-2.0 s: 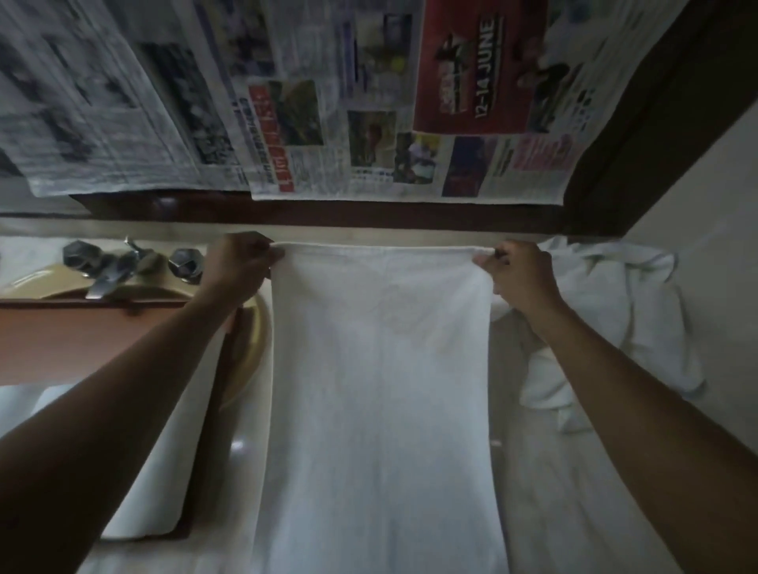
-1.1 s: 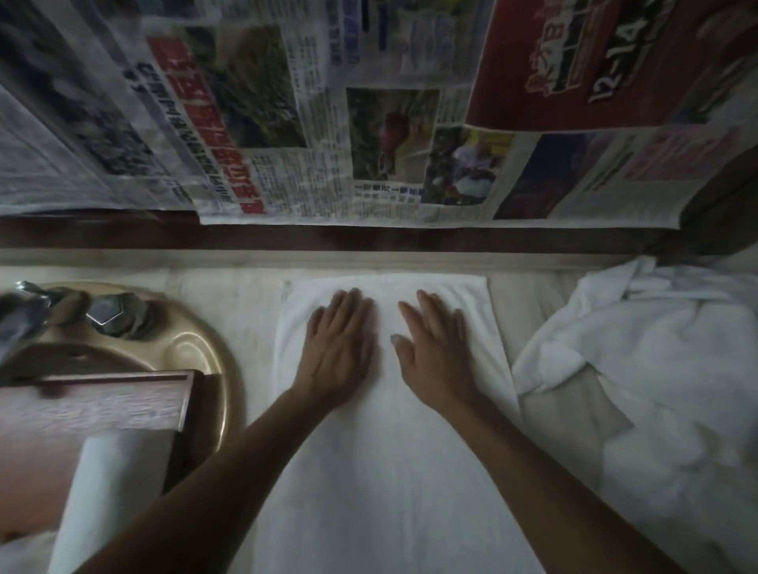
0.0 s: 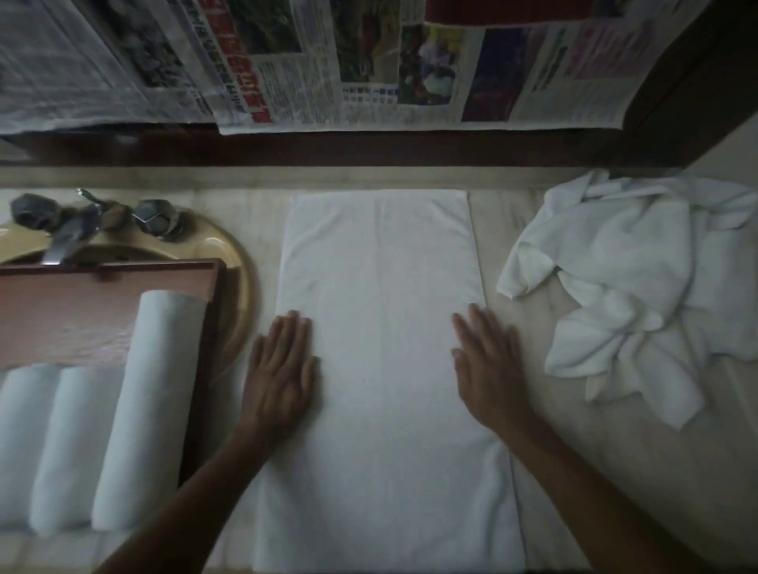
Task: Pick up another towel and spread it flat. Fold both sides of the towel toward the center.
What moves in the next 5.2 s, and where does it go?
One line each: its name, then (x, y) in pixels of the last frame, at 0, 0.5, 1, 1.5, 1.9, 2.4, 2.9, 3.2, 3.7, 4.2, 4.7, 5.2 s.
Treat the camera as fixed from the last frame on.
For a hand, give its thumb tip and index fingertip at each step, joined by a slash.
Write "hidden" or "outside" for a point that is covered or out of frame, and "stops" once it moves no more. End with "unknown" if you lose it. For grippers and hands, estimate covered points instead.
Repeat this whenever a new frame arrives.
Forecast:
white hand towel: (384, 361) (389, 377) (386, 388) (380, 417) (382, 405) (383, 387) (406, 376) (381, 386) (349, 370) (331, 366) (339, 370) (345, 371)
left hand: (310, 361)/(300, 326) (299, 455)/(284, 411) (356, 512)/(343, 457) (355, 552)/(345, 496) (451, 452)/(442, 416) (505, 402)/(485, 379) (501, 389)/(503, 388) (464, 364)/(460, 380) (321, 374)/(321, 392) (277, 381)/(274, 389) (285, 385)/(279, 394) (298, 385)/(283, 390)
right hand: (459, 352)/(461, 320) (477, 426)/(477, 388) (405, 498)/(413, 446) (419, 517)/(425, 473) (477, 325)/(478, 300) (465, 237)/(474, 231) (500, 218)/(482, 218) (449, 199)/(440, 197) (325, 227)/(332, 231) (317, 229)/(327, 233) (365, 240)/(369, 219) (381, 246)/(387, 242)

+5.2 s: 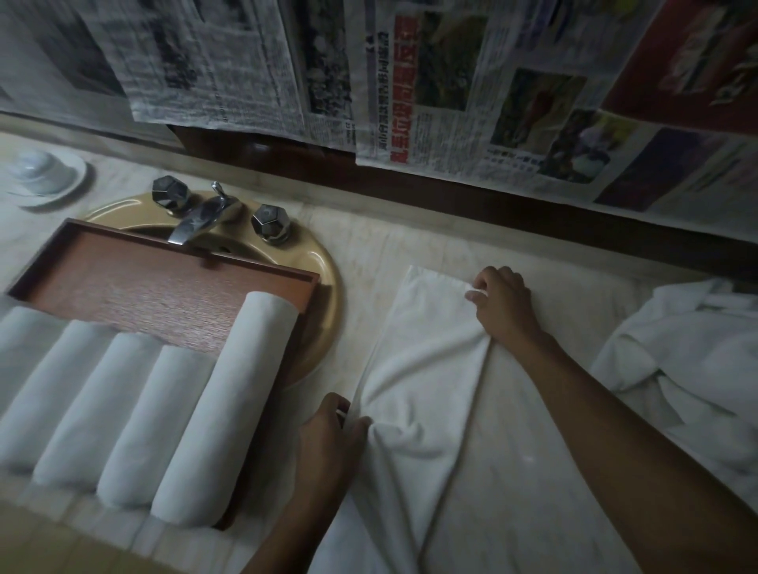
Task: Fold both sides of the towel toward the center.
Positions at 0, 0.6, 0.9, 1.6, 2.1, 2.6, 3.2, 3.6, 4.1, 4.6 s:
white hand towel: (413, 414) (408, 418) (405, 417) (401, 401) (397, 401) (394, 400) (388, 412) (384, 416) (380, 427) (381, 438)
left hand: (367, 417)/(352, 417) (363, 418)/(356, 428) (352, 420)/(342, 434) (353, 425)/(343, 438) (342, 424)/(329, 439) (333, 421)/(333, 441) (349, 448)/(338, 454) (323, 479)/(312, 492) (323, 490)/(306, 501) outside
right hand: (470, 296)/(478, 294) (415, 316)/(414, 292) (419, 310)/(415, 284) (404, 296)/(406, 267) (395, 312)/(403, 282) (395, 324)/(390, 303) (371, 369)/(372, 328) (373, 353)/(373, 317) (356, 415)/(366, 361) (361, 406)/(363, 348)

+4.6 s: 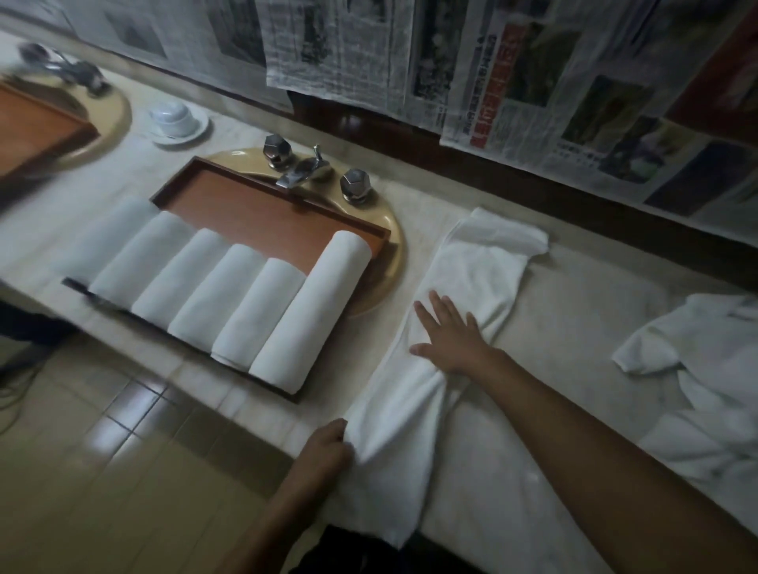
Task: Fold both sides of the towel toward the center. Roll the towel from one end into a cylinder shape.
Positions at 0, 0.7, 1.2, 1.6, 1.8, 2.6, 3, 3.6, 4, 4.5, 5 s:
white hand towel: (426, 367) (437, 361) (434, 368) (428, 364) (431, 374) (434, 384) (441, 384) (457, 339) (460, 335) (457, 348) (443, 371)
left hand: (357, 450)/(362, 450) (346, 425)/(338, 438) (305, 479)/(304, 483) (348, 444)/(335, 452) (349, 442)/(335, 449) (330, 520)/(323, 521) (341, 494)/(346, 464) (432, 380)/(441, 347) (425, 399)/(439, 368) (363, 494)/(383, 469) (327, 492)/(366, 497)
right hand: (410, 343)/(418, 299) (384, 404)/(387, 365) (397, 409)/(406, 365) (420, 481)/(438, 500) (426, 495)/(438, 511) (400, 552)/(406, 546) (436, 540)/(461, 523) (459, 381)/(475, 353) (444, 415)/(459, 384) (410, 523)/(428, 476) (423, 542)/(417, 516)

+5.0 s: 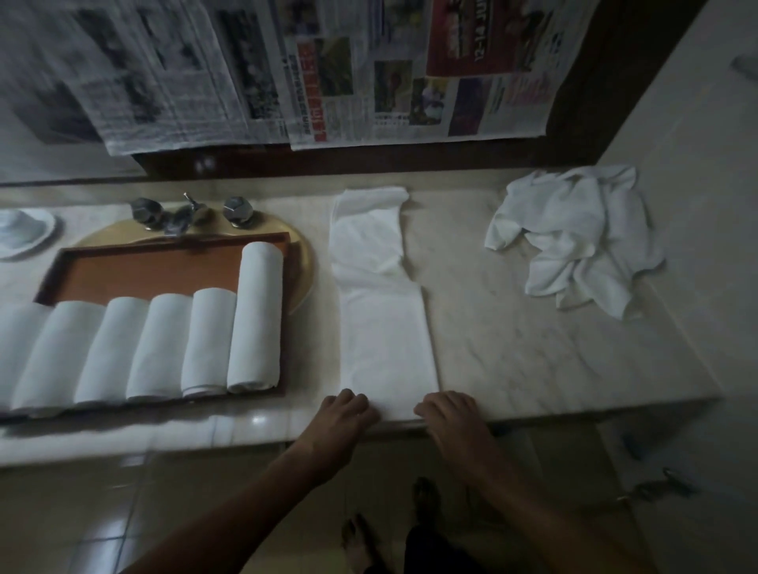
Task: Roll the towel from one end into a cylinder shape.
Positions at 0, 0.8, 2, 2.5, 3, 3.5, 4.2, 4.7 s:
left hand: (343, 445)/(373, 425) (355, 413)/(359, 407) (354, 415)/(364, 401) (351, 406)/(361, 402) (347, 425)/(357, 409) (346, 403)/(342, 402) (339, 426)/(358, 397) (347, 397)/(352, 390)
right hand: (431, 430)/(417, 415) (428, 408)/(430, 404) (429, 398)/(417, 393) (431, 395)/(420, 396) (443, 405)/(415, 390) (434, 391)/(423, 385) (432, 406)/(410, 388) (435, 385)/(421, 378)

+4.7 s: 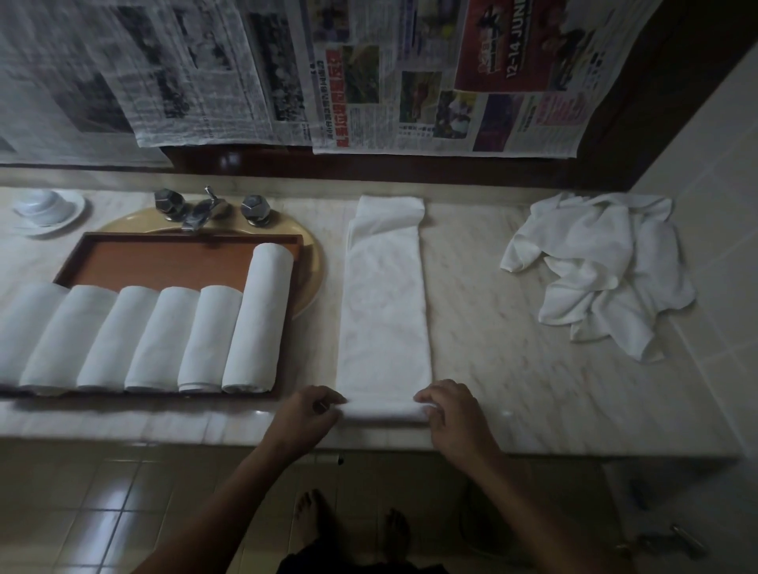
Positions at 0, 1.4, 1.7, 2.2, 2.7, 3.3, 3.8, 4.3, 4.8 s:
white hand towel: (385, 312) (386, 312) (387, 311) (387, 325) (386, 320) (389, 313) (386, 338) (386, 332) (384, 322)
left hand: (339, 410)/(345, 404) (342, 403)/(341, 394) (365, 439)/(376, 393) (348, 452)/(362, 427) (354, 416)/(360, 402) (338, 451)/(366, 387) (352, 445)/(358, 423) (353, 415)/(351, 408) (359, 429)/(371, 374)
right hand: (430, 409)/(417, 399) (411, 435)/(392, 407) (408, 435)/(395, 394) (417, 447)/(408, 420) (418, 464)/(395, 420) (413, 421)/(401, 380) (420, 447)/(410, 416) (408, 454)/(398, 422) (408, 417)/(396, 372)

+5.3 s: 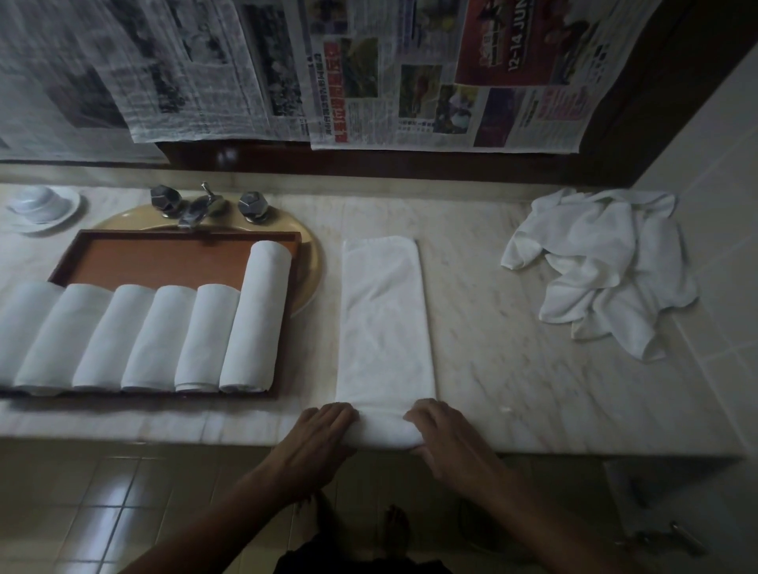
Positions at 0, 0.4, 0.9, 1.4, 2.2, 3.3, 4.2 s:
white hand towel: (385, 348) (386, 341) (385, 336) (384, 351) (384, 337) (386, 358) (391, 376)
left hand: (356, 447)/(359, 424) (358, 426)/(356, 405) (365, 419)/(360, 379) (357, 428)/(352, 412) (355, 427)/(367, 371) (369, 408)/(364, 381) (374, 444)/(382, 400)
right hand: (416, 450)/(408, 422) (405, 453)/(403, 408) (402, 434)/(400, 393) (406, 426)/(397, 398) (406, 426)/(389, 369) (412, 445)/(396, 394) (366, 355)/(350, 333)

